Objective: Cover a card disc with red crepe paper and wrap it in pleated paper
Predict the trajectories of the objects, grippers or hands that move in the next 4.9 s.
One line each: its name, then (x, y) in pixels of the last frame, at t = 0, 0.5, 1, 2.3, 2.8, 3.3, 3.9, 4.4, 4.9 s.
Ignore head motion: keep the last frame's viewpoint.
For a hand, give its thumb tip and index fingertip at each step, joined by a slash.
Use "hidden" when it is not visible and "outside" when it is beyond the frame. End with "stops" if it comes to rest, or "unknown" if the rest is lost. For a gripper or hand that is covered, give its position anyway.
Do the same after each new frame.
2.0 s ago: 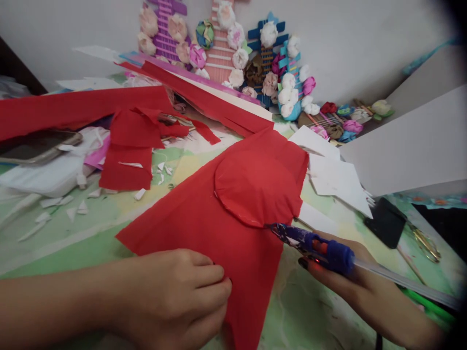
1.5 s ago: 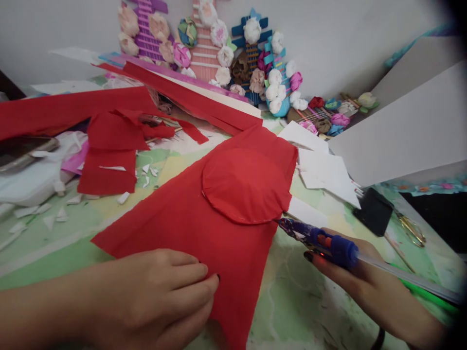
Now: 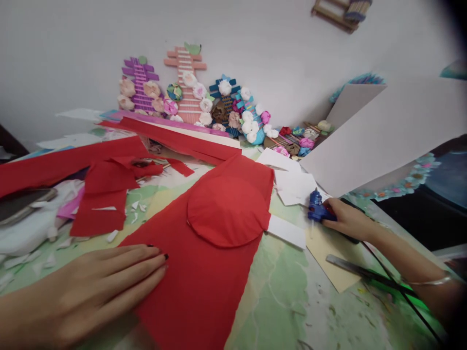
red crepe paper sheet with card disc: hidden (214, 234) (219, 212) (228, 206) stops
right hand: (323, 219)/(324, 212) (260, 316)/(246, 257) (249, 270)/(240, 267) (257, 221)/(255, 223) (256, 215)/(253, 216) unknown

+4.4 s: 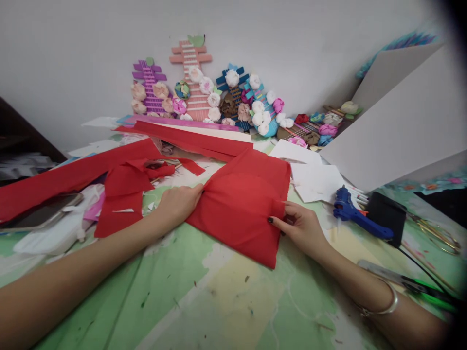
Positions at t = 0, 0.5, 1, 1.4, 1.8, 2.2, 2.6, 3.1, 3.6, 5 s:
red crepe paper sheet with card disc: (242, 205) (241, 204) (244, 204) (247, 205) (248, 204) (249, 204) (250, 204) (248, 203) (243, 202) (236, 239)
left hand: (202, 193)/(198, 194) (208, 183)/(203, 189) (205, 185)/(202, 186) (245, 216)/(243, 187) (250, 221)/(246, 187) (249, 237)/(253, 197) (250, 244)/(253, 200) (234, 237)/(239, 188) (216, 188)/(212, 172) (220, 180)/(216, 178)
right hand: (272, 217)/(272, 221) (274, 214)/(271, 218) (275, 214)/(276, 222) (274, 215)/(273, 221) (274, 214)/(273, 220) (276, 218)/(275, 223) (274, 230)/(270, 231) (278, 221)/(283, 235) (283, 241)/(284, 208) (269, 195)/(275, 178)

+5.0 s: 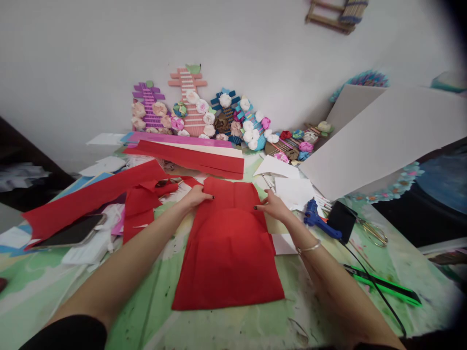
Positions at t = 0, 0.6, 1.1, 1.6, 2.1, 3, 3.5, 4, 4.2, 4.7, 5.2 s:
red crepe paper sheet with card disc: (230, 243) (225, 232) (225, 232) (226, 248) (224, 249) (226, 240) (226, 234) stops
left hand: (217, 197)/(213, 194) (199, 186)/(198, 183) (203, 185)/(201, 179) (190, 226)/(195, 231) (192, 225)/(197, 226) (220, 225)/(226, 212) (230, 207)/(229, 206) (201, 234)/(198, 233) (201, 242)/(193, 238) (197, 240)/(190, 239) (194, 238)/(190, 235)
right hand: (256, 207)/(261, 192) (250, 192)/(250, 190) (250, 190)/(249, 189) (263, 219)/(256, 220) (252, 252)/(233, 246) (276, 211)/(276, 193) (314, 223)/(313, 216) (253, 237)/(252, 223) (255, 235)/(255, 229) (258, 234)/(257, 228) (260, 234)/(257, 229)

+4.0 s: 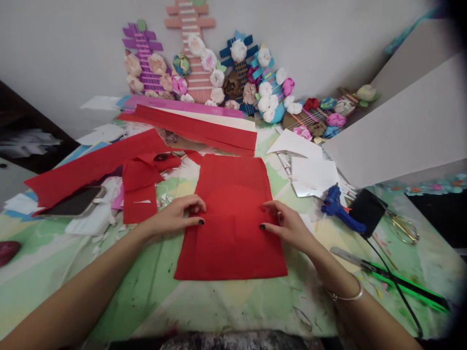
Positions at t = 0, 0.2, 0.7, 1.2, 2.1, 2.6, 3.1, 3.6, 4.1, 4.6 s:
blue hot glue gun: (339, 208) (339, 208) (339, 208) (339, 208) (331, 205) (350, 203) (223, 212) (229, 213) (220, 212) (256, 214)
red crepe paper sheet with card disc: (232, 218) (232, 217) (232, 216) (231, 216) (231, 220) (228, 218) (219, 223) stops
left hand: (204, 216)/(202, 214) (204, 224)/(196, 220) (200, 221)/(193, 220) (197, 219)/(193, 215) (209, 228)/(203, 217) (198, 244)/(207, 250) (211, 287)/(211, 291) (211, 290)/(213, 296) (213, 289)/(214, 292) (214, 291)/(217, 295)
right hand: (262, 224)/(261, 208) (263, 221)/(264, 214) (268, 220)/(267, 214) (270, 220)/(266, 214) (336, 218)/(340, 209) (334, 214)/(334, 211) (226, 224)/(236, 228) (231, 223)/(241, 229) (224, 222)/(229, 227) (255, 224)/(247, 220)

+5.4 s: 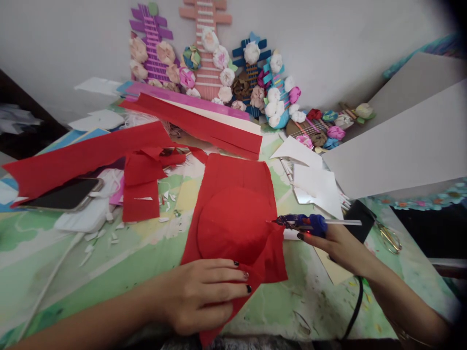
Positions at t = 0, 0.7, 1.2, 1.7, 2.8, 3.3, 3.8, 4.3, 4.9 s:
blue hot glue gun: (304, 224) (258, 218) (301, 222) (326, 233) (251, 221) (314, 213) (330, 211) (331, 216) (331, 216)
red crepe paper sheet with card disc: (234, 226) (232, 228) (234, 226) (235, 227) (229, 227) (235, 228) (246, 228) (242, 226) (239, 218)
left hand: (231, 309)/(238, 309) (231, 316)/(238, 318) (232, 313)/(241, 311) (232, 311)/(238, 312) (234, 319)/(245, 312) (223, 326)/(235, 319) (218, 269)/(221, 273) (218, 253)/(223, 257) (212, 211)/(206, 215)
right hand: (300, 233)/(288, 223) (258, 230)/(244, 220) (297, 233)/(284, 222) (316, 244)/(307, 235) (252, 232)/(260, 234) (304, 223)/(305, 220) (328, 220)/(335, 212) (273, 232)/(274, 227) (274, 218)/(278, 223)

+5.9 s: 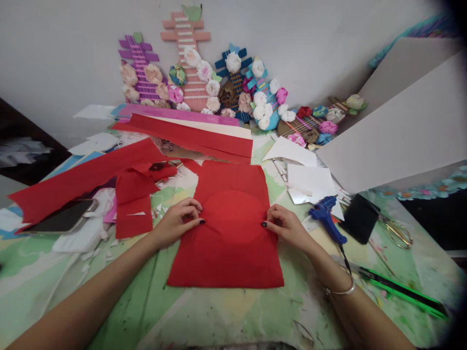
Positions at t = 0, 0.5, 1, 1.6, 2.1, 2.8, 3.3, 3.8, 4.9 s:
red crepe paper sheet with card disc: (230, 226) (229, 226) (230, 226) (229, 226) (229, 226) (229, 224) (229, 225) (229, 222) (227, 244)
left hand: (202, 218)/(195, 223) (204, 218)/(194, 222) (201, 217)/(191, 219) (198, 218)/(203, 224) (199, 219)/(207, 223) (232, 266)/(238, 228) (207, 190)/(202, 174) (215, 167)/(209, 165) (193, 222)/(209, 221)
right hand: (264, 222)/(273, 229) (264, 222)/(272, 228) (265, 222)/(273, 227) (267, 223)/(271, 226) (269, 223)/(271, 223) (242, 265)/(240, 227) (265, 195)/(269, 176) (266, 171)/(264, 166) (278, 230)/(265, 226)

